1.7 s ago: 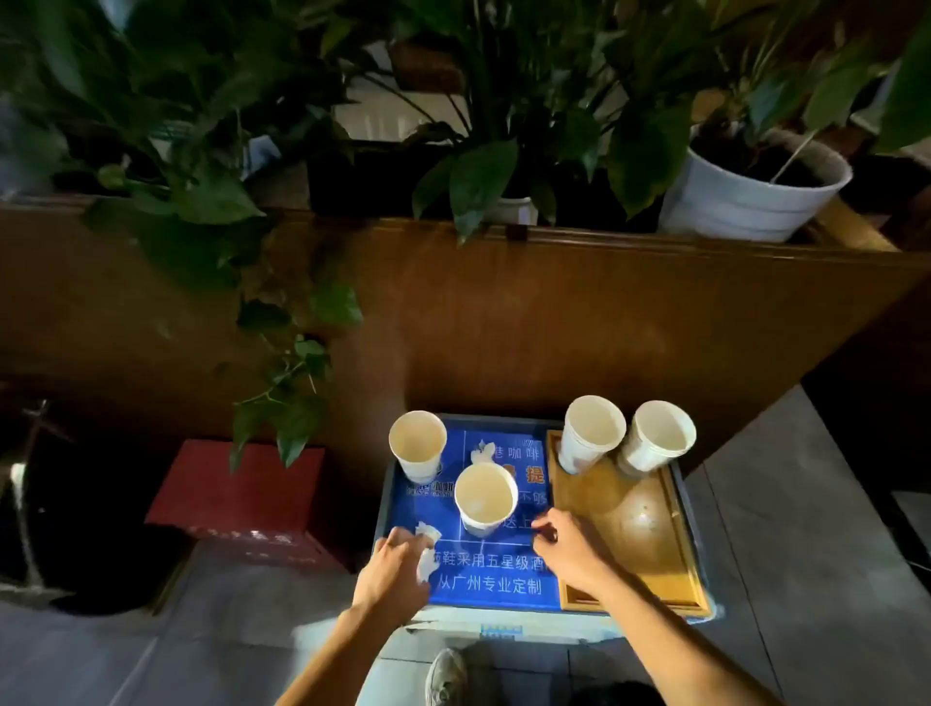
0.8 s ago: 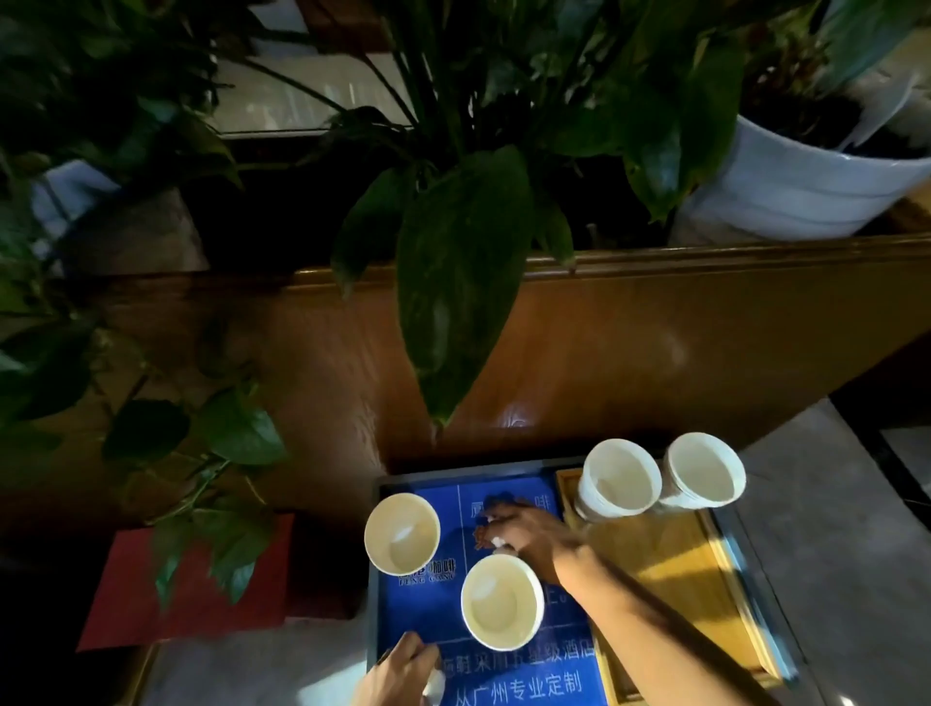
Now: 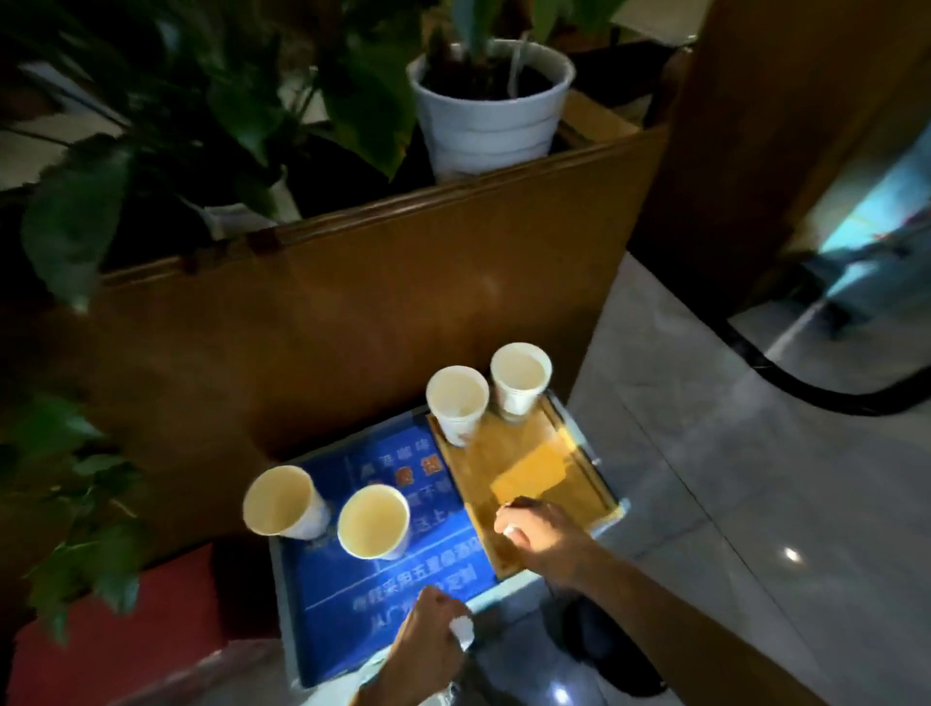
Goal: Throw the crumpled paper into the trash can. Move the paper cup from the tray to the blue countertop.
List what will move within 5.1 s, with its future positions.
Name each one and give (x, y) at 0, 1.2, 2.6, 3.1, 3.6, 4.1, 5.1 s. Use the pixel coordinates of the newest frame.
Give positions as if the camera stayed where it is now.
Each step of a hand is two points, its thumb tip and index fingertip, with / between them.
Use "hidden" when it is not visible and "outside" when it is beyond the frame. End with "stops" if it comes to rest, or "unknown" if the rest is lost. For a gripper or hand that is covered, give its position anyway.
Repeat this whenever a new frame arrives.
crumpled white paper: (461, 632) (644, 642) (583, 631) (583, 631) (583, 631) hidden hidden
small crumpled white paper: (509, 530) (689, 684) (608, 665) (608, 665) (608, 665) hidden hidden
left hand: (445, 642)/(463, 635) (647, 644)/(655, 641) (616, 670)/(610, 668) outside outside outside (497, 517)/(487, 480)
right hand: (508, 528)/(510, 535) (697, 689)/(685, 676) (627, 692)/(628, 690) outside outside outside (536, 519)/(541, 489)

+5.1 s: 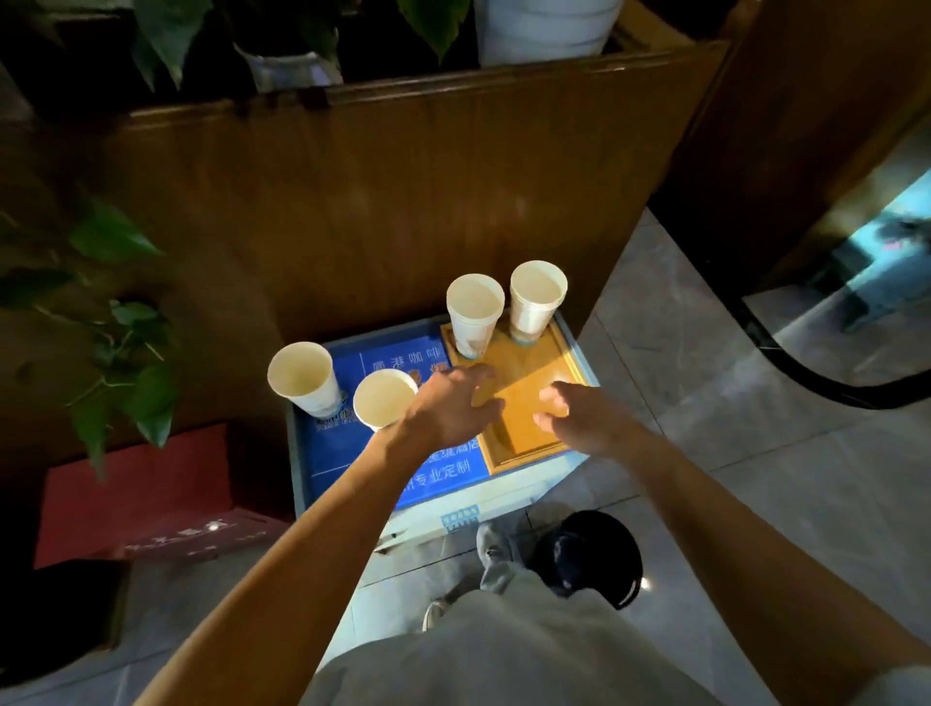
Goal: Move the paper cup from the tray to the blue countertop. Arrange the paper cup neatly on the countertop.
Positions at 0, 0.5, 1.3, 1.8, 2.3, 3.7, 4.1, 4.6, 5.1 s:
white paper cup: (474, 311) (479, 313) (483, 325) (457, 311) (357, 306) (309, 376) (325, 403) (341, 443) (352, 457)
white paper cup: (535, 298) (528, 305) (511, 313) (513, 311) (442, 316) (393, 387) (396, 400) (410, 422) (409, 438)
cream-lined paper cup: (305, 378) (305, 378) (305, 378) (305, 378) (305, 378) (305, 378) (321, 443) (334, 482) hidden
cream-lined paper cup: (384, 399) (384, 399) (384, 399) (384, 399) (384, 399) (384, 399) (406, 437) (424, 459) hidden
left hand: (501, 401)/(495, 371) (500, 319)/(484, 274) (500, 339)/(494, 288) (475, 316)/(463, 268) (351, 328)/(339, 249) (300, 414)/(299, 342) (308, 435)/(314, 365) (329, 490)/(336, 413) (359, 502)/(345, 415)
right hand: (534, 414)/(542, 394) (525, 311)/(538, 265) (518, 324)/(510, 270) (514, 308)/(508, 266) (408, 331)/(416, 268) (361, 420)/(355, 340) (374, 428)/(366, 372) (390, 459)/(380, 388) (385, 471)/(392, 387)

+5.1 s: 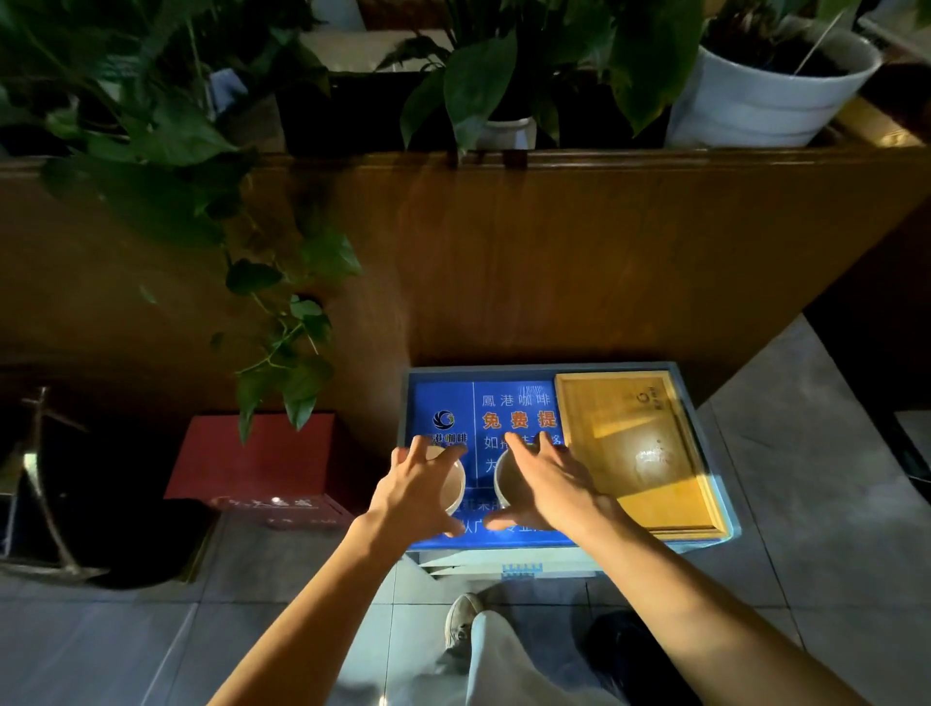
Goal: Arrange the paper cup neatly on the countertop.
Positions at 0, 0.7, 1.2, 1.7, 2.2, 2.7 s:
white paper cup: (449, 482) (445, 488) (433, 394) (435, 359) stops
white paper cup: (509, 480) (505, 480) (490, 397) (476, 358) stops
left hand: (461, 534)/(463, 444) (431, 527)/(454, 456) (432, 430)/(437, 368) (435, 392)/(436, 334) (436, 391)/(441, 322) (430, 374)/(438, 330)
right hand: (492, 511)/(512, 429) (514, 490)/(495, 439) (489, 430)/(491, 365) (466, 392)/(477, 331) (457, 384)/(471, 328) (469, 361)/(470, 339)

